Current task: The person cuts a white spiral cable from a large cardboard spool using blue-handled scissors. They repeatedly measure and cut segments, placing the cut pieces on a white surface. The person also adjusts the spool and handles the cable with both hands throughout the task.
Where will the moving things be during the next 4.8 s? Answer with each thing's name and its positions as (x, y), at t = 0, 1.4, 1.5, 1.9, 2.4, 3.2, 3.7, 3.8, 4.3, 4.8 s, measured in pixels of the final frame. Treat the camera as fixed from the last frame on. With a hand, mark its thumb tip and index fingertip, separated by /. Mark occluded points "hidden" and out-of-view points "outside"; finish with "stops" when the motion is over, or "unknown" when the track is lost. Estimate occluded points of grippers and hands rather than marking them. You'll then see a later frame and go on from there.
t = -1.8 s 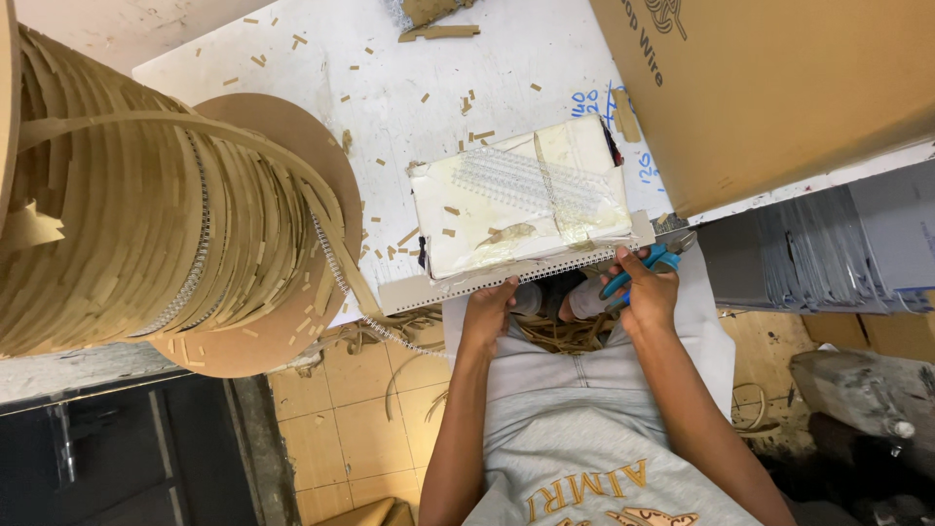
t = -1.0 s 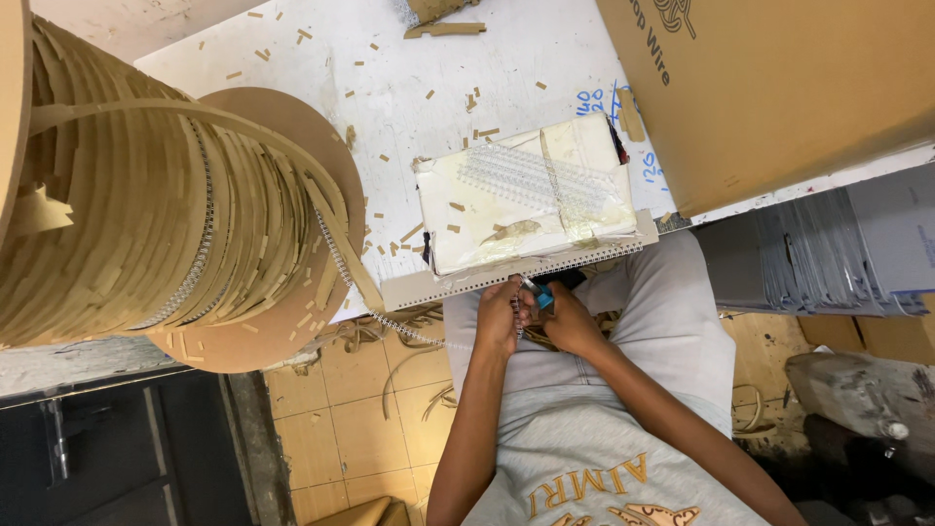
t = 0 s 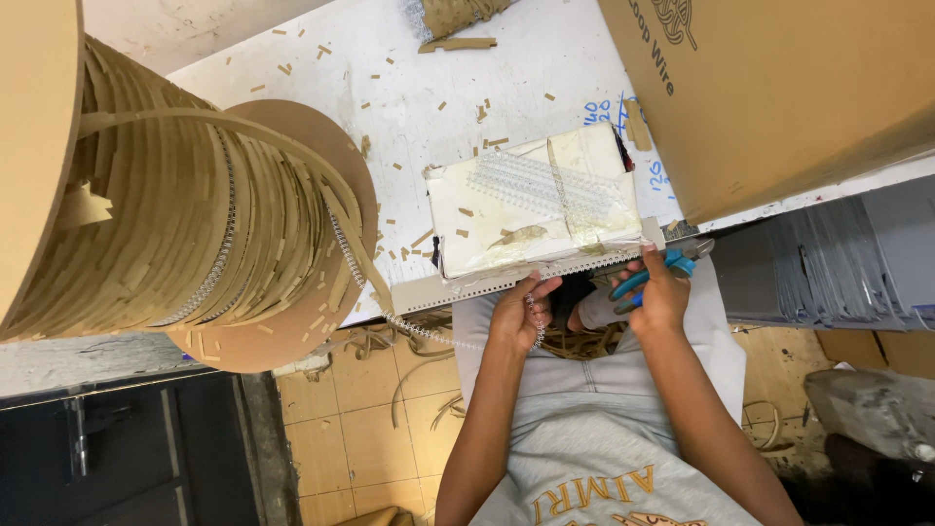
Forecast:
blue-handled cutters: (672, 262) (614, 296) (635, 278) (670, 261) (668, 264) (551, 303) (547, 304) (554, 310) (666, 262) (624, 252)
long white spiral cable: (402, 324) (407, 317) (411, 318) (407, 317) (403, 317) (405, 316) (405, 317) (406, 317) (409, 317) (361, 265)
short white spiral piece: hidden hidden hidden hidden hidden hidden hidden (596, 265) (586, 266) (532, 253)
left hand: (539, 284)/(540, 288) (588, 292)/(591, 328) (581, 310)/(576, 329) (540, 306)/(537, 325) (536, 292)/(531, 317) (521, 286)/(533, 316) (542, 282)/(537, 302) (542, 283)/(548, 296) (539, 284)/(542, 286) (478, 235)/(485, 224)
right hand: (650, 254)/(644, 266) (578, 311)/(585, 311) (606, 284)/(609, 289) (634, 261)/(647, 268) (635, 261)/(646, 269) (551, 325)/(558, 298) (544, 321)/(551, 338) (550, 324)/(559, 341) (633, 256)/(633, 269) (589, 266)/(592, 257)

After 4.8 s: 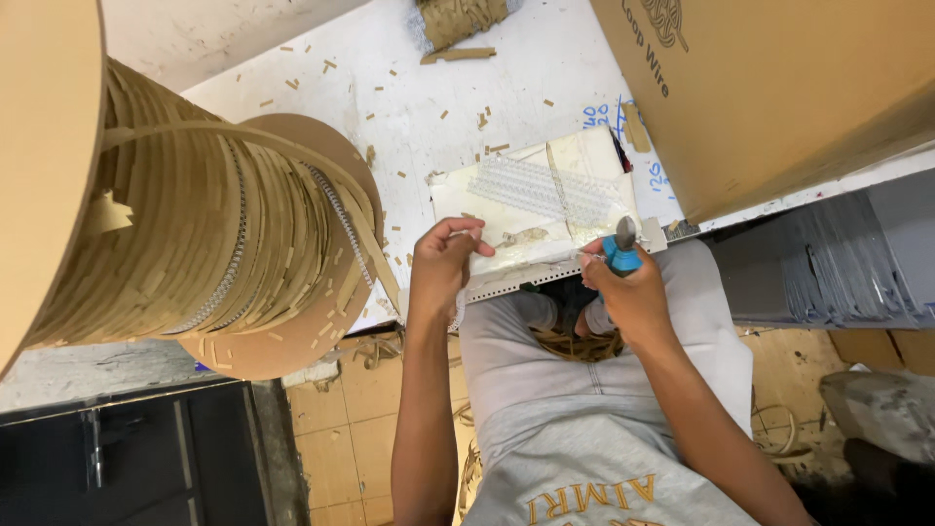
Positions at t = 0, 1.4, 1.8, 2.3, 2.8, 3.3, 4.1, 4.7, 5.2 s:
blue-handled cutters: (622, 253) (665, 272) (678, 264) (673, 261) (667, 262) (565, 308) (548, 307) (642, 279) (661, 271)
long white spiral cable: (365, 272) (390, 258) (389, 247) (391, 266) (391, 262) stops
left hand: (478, 240)/(484, 229) (518, 321)/(509, 319) (520, 309)/(523, 290) (518, 304)/(532, 293) (525, 302)/(536, 290) (526, 303)/(528, 283) (528, 308)/(545, 291) (549, 331)/(542, 313) (561, 291)/(572, 300)
right hand: (588, 267)/(591, 259) (631, 272)/(636, 274) (642, 262)/(651, 266) (635, 260)/(649, 266) (633, 258)/(645, 268) (550, 326)/(555, 306) (536, 325)/(546, 340) (620, 275)/(618, 292) (634, 271)/(632, 283)

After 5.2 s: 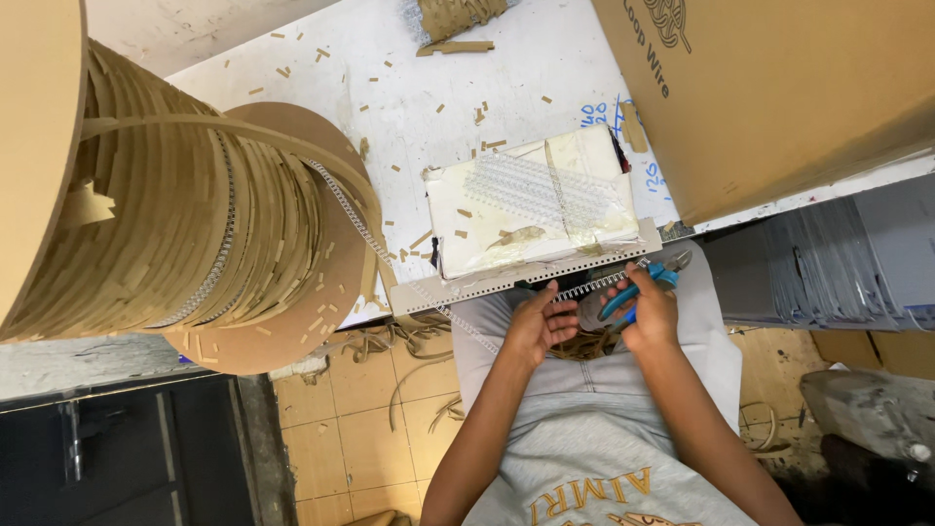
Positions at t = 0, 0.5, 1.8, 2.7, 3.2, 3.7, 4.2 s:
blue-handled cutters: (657, 273) (647, 272) (570, 294) (568, 297) (566, 298) (562, 302) (583, 295)
bunch of white spiral pieces: (544, 188) (544, 188) (544, 188) (551, 192) (545, 202) (504, 121) (595, 90)
short white spiral piece: (592, 285) (543, 270) (538, 209) hidden hidden hidden hidden
left hand: (558, 290)/(568, 299) (496, 279)/(502, 269) (521, 233)/(516, 220) (588, 218)/(564, 176) (553, 226)/(532, 209) (532, 101)/(526, 97) (594, 24)/(581, 47)
right hand: (630, 272)/(628, 284) (603, 274)/(605, 267) (554, 309)/(552, 303) (550, 311)/(548, 304) (549, 313)/(546, 307) (544, 318)/(543, 315) (565, 308)/(566, 311)

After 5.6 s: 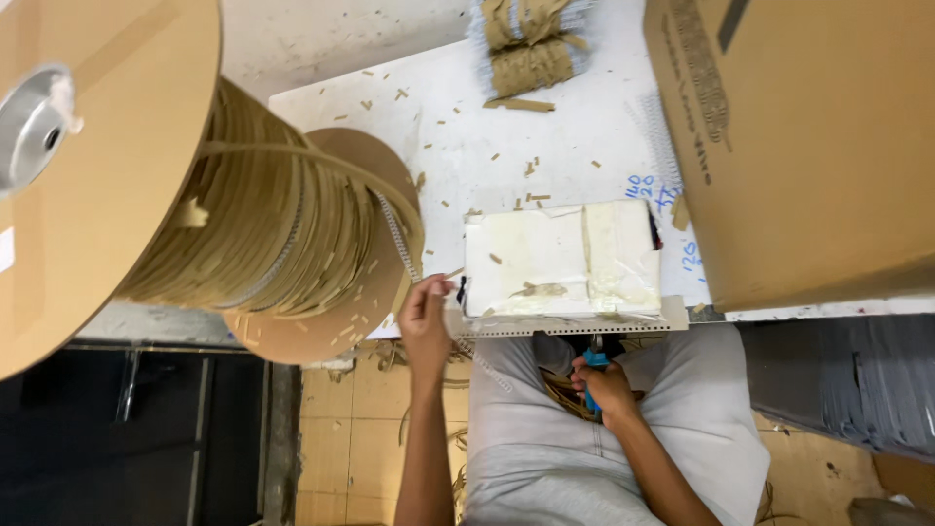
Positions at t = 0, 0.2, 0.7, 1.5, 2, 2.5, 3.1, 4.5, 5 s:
long brown paper strip: (321, 158) (321, 158) (326, 160) (322, 165) (324, 158) (361, 258) (308, 155) (292, 196) (222, 424)
left hand: (439, 295)/(448, 289) (292, 334)/(288, 331) (86, 302)/(46, 284) (68, 315)/(26, 297) (87, 306)/(54, 284) (331, 281)/(318, 273) (127, 283)/(156, 286) (189, 215)/(176, 223) (276, 425)/(274, 445)

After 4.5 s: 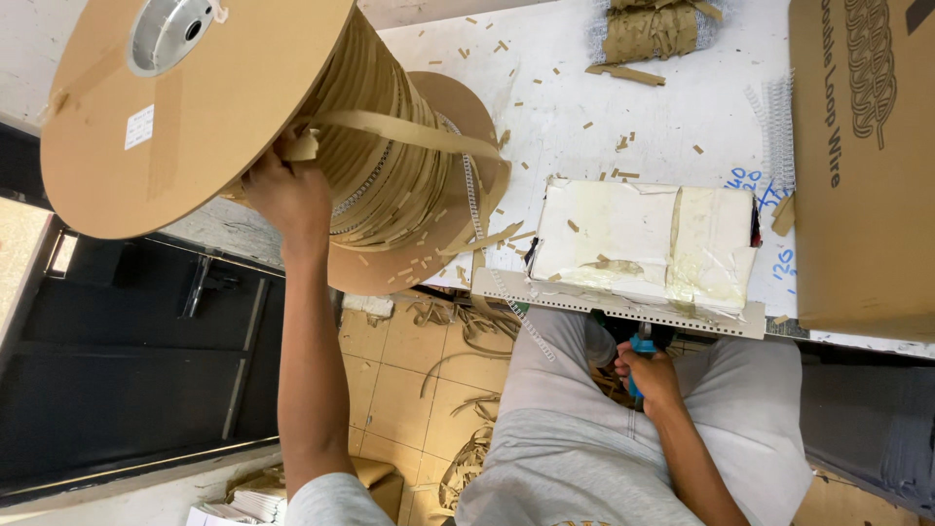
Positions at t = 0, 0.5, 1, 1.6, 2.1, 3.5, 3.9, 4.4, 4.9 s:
blue-handled cutters: (641, 345) (636, 347) (631, 350) (621, 349) (631, 353) stops
long brown paper strip: (394, 129) (285, 336) (490, 282) stops
left hand: (300, 130)/(287, 135) (328, 349)/(323, 367) (294, 289)/(244, 279) (156, 171)/(127, 157) (295, 104)/(238, 76) (236, 115)/(217, 101) (254, 116)/(215, 100) (278, 112)/(270, 102) (304, 112)/(309, 123)
right hand: (622, 362)/(620, 355) (617, 363)/(614, 357) (618, 372)/(611, 367) (607, 369)/(601, 362) (619, 364)/(611, 362) stops

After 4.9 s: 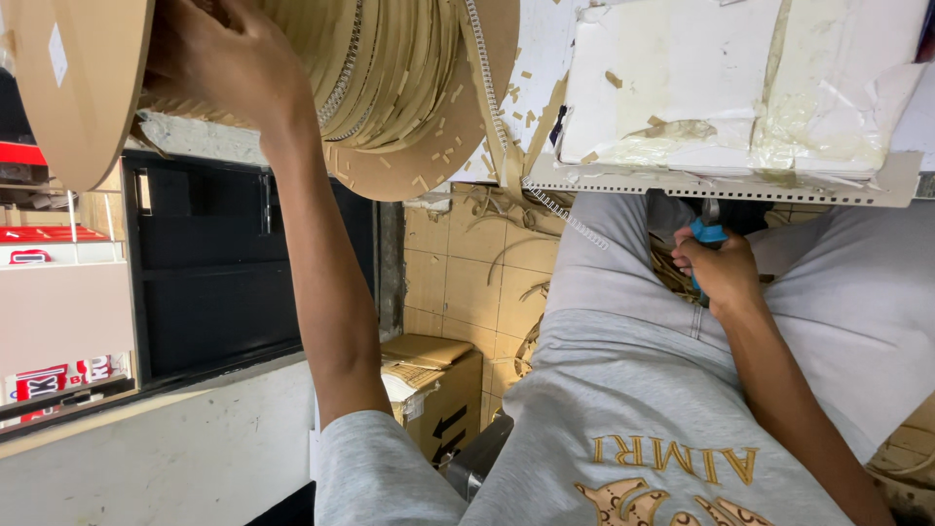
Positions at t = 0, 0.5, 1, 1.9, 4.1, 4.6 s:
blue-handled cutters: (709, 231) (707, 233) (705, 236) (711, 233) (852, 410) (736, 377)
long white spiral cable: (503, 139) (503, 139) (506, 140) (509, 69) (551, 225) (461, 245)
long brown paper strip: (511, 169) (511, 169) (518, 165) (484, 122) stops
left hand: outside/(233, 12) outside (528, 181)/(513, 165) (533, 198)/(547, 176) (301, 99)/(232, 90) (200, 40)/(200, 56)
right hand: (688, 250)/(679, 245) (685, 252)/(677, 246) (683, 254)/(680, 248) (686, 252)/(685, 248) (776, 406)/(774, 369) (687, 378)/(677, 378)

